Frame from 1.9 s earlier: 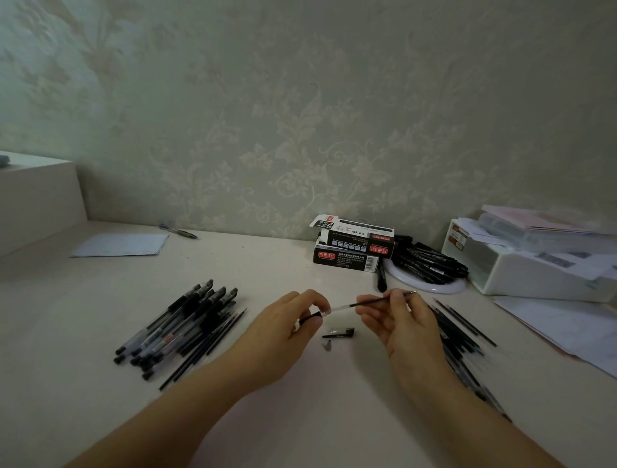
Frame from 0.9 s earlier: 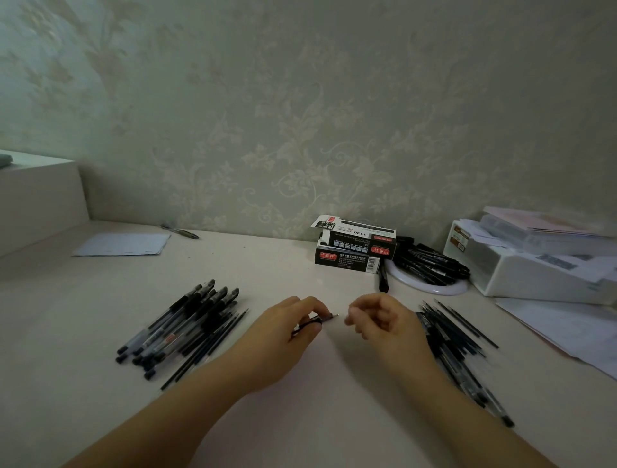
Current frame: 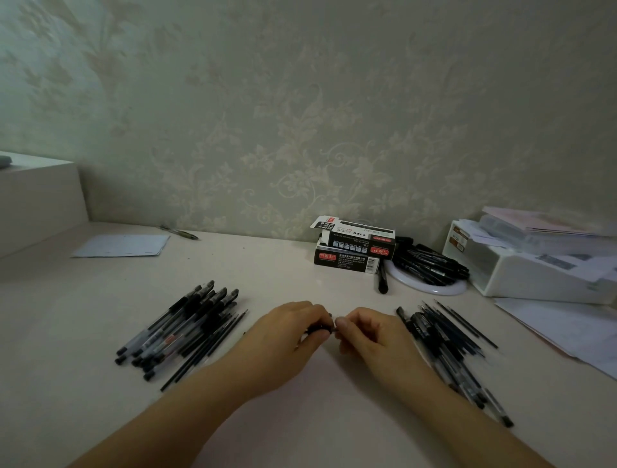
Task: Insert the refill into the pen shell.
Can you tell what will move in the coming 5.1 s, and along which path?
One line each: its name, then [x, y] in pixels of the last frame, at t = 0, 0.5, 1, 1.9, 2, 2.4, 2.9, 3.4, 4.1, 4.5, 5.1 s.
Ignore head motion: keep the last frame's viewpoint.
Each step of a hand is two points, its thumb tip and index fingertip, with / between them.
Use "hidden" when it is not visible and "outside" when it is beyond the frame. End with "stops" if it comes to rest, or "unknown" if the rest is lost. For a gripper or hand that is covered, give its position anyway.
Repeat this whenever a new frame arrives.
clear pen shell with black grip: [311, 330] [310, 330] [308, 328] [305, 313] [304, 311] [303, 319] [303, 321] [307, 325] [248, 270] hidden hidden
silver pen tip cone: [335, 327] [335, 330] [332, 326] [322, 307] [324, 301] [323, 310] [323, 315] hidden hidden hidden hidden
pen cap with black clip: hidden hidden hidden [326, 324] [329, 322] [345, 308] [341, 309] [338, 318] [265, 260] hidden hidden
left hand: [330, 328]/[337, 328] [331, 330]/[337, 327] [329, 326]/[335, 326] [313, 312]/[310, 313] [316, 314]/[315, 316] [321, 311]/[321, 308] [321, 316]/[324, 316] [325, 323]/[319, 318] [252, 263]/[246, 267] [200, 292]/[199, 294] [308, 313]/[307, 319]
right hand: [335, 321]/[334, 339] [338, 313]/[336, 342] [333, 319]/[331, 338] [337, 316]/[338, 311] [333, 320]/[334, 305] [349, 314]/[345, 307] [349, 314]/[341, 308] [337, 321]/[332, 315] [333, 316]/[329, 308] [334, 319]/[326, 317] [378, 329]/[389, 333]

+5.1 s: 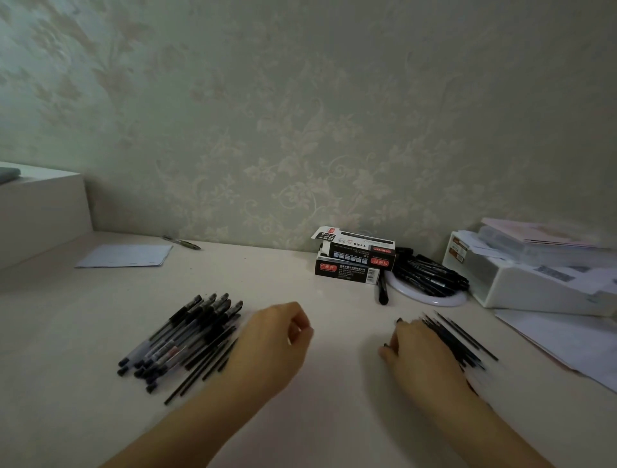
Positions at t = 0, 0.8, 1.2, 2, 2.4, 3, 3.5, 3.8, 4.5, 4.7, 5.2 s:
clear pen shell with black grip: hidden [313, 346] [305, 337] [301, 343] [317, 339] [317, 341] [314, 345] [314, 345] [313, 340] [308, 339] [303, 343]
pen cap with black clip: hidden [330, 339] [340, 325] [338, 338] hidden hidden hidden hidden hidden [346, 340] [346, 340]
silver pen tip cone: hidden hidden [322, 329] [316, 340] [333, 337] [332, 341] [334, 339] [335, 341] [335, 336] [335, 341] [334, 353]
left hand: [309, 325]/[308, 331] [331, 336]/[321, 354] [336, 329]/[292, 352] [306, 337]/[299, 333] [338, 335]/[325, 334] [327, 338]/[325, 356] [334, 346]/[326, 351] [331, 344]/[320, 343] [332, 338]/[332, 338] [327, 334]/[332, 333] [321, 335]/[329, 333]
right hand: [378, 341]/[390, 346] [331, 332]/[326, 341] [347, 319]/[342, 327] [339, 327]/[337, 325] [335, 326]/[329, 340] [334, 338]/[329, 345] [335, 329]/[331, 339] [328, 340]/[329, 327] [337, 334]/[336, 332] [352, 325]/[352, 321] [337, 352]/[326, 352]

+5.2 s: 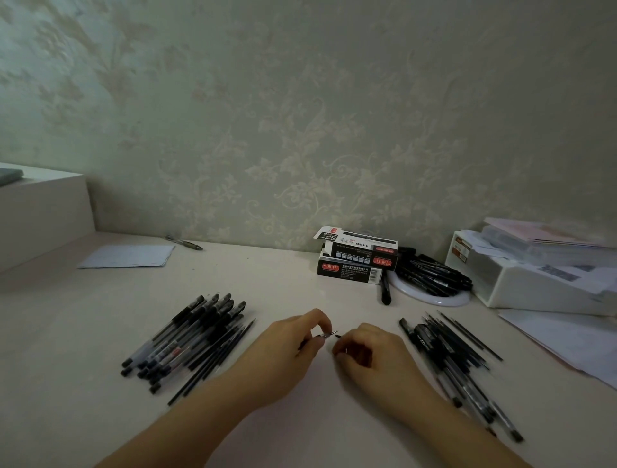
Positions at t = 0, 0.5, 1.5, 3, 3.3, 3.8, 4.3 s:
clear pen shell with black grip: [307, 343] [317, 334] [308, 337] [315, 326] [312, 337] stops
black ink refill: [333, 333] [338, 324] [430, 319] hidden hidden hidden hidden
black ink refill: hidden hidden hidden [345, 320] [361, 323] [370, 316] [369, 316]
left hand: [325, 334]/[333, 333] [334, 327]/[356, 317] [320, 328]/[331, 320] [335, 329]/[326, 337] [334, 331]/[333, 335] [337, 327]/[340, 335] [335, 328]/[340, 333]
right hand: [341, 352]/[329, 352] [341, 326]/[332, 325] [440, 321]/[438, 333] [336, 332]/[326, 337] [369, 312]/[363, 317] [391, 308]/[384, 310] [387, 307]/[379, 309]

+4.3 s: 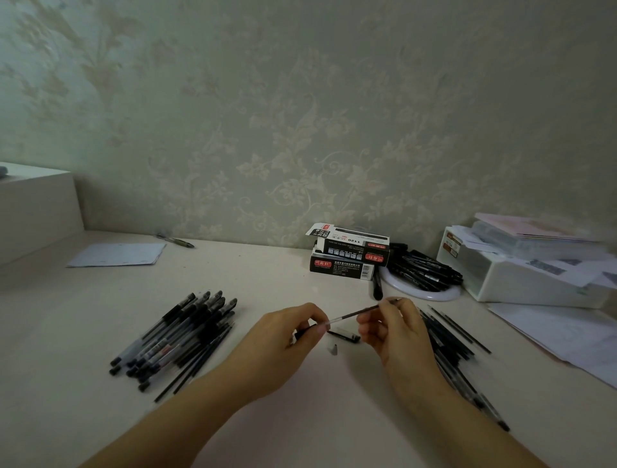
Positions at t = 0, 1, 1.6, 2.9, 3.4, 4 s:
silver pen tip cone: [334, 349] [329, 337] [329, 335] [327, 335] [327, 334] [316, 324]
left hand: [325, 323]/[331, 328] [328, 338]/[331, 338] [324, 337]/[331, 338] [324, 337]/[327, 335] [327, 338]/[327, 338] [306, 325]/[312, 324]
right hand: [377, 302]/[369, 305] [330, 339]/[327, 333] [331, 336]/[329, 337] [328, 335]/[328, 341] [328, 333]/[327, 345] [341, 337]/[339, 334]

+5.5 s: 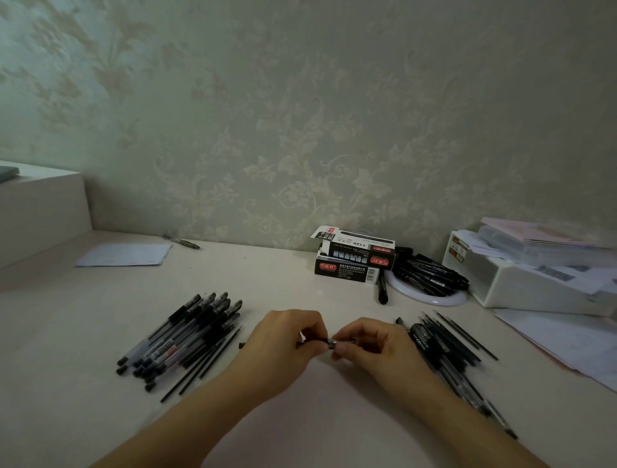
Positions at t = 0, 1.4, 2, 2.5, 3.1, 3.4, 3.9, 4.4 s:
clear pen shell with black grip: hidden [409, 338] [355, 362] [317, 346] [308, 329] [305, 336] [313, 342] [311, 339]
pen cap with black clip: hidden [397, 327] [359, 306] [336, 339] [343, 324] [337, 339] hidden hidden
silver pen tip cone: hidden hidden hidden hidden [318, 322] [321, 332] [333, 338] [333, 339]
left hand: [328, 340]/[328, 342] [292, 312]/[294, 314] [334, 328]/[332, 336] [333, 341]/[335, 349] [337, 340]/[311, 334] [316, 332]/[313, 332] [333, 341]/[331, 337] [331, 336]/[333, 336]
right hand: [335, 347]/[332, 339] [399, 326]/[406, 330] [353, 319]/[351, 331] [335, 335]/[334, 338] [347, 326]/[350, 325] [340, 341]/[343, 344] [336, 328]/[334, 347] [334, 335]/[330, 345]

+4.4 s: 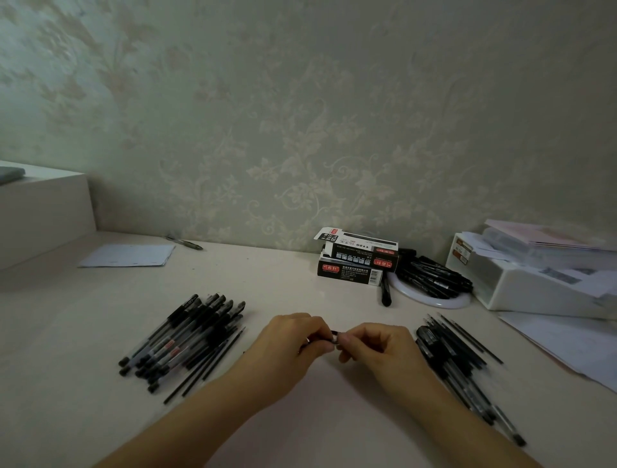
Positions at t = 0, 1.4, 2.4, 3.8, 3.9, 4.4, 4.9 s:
clear pen shell with black grip: [314, 341] [312, 340] [313, 341] [313, 334] [308, 331] [298, 333] hidden
silver pen tip cone: [336, 341] [340, 341] hidden [340, 354] stops
black ink refill: hidden hidden [333, 334] [401, 308] [406, 292] [428, 321] hidden
left hand: [334, 338]/[336, 338] [331, 339]/[331, 342] [335, 338]/[336, 330] [325, 333]/[341, 307] [321, 331]/[335, 311] [312, 330]/[320, 321] [240, 320]/[232, 318]
right hand: [338, 337]/[334, 347] [334, 347]/[331, 334] [334, 334]/[332, 343] [409, 291]/[398, 292] [408, 294]/[402, 296] [437, 316]/[432, 323] [367, 322]/[360, 316]

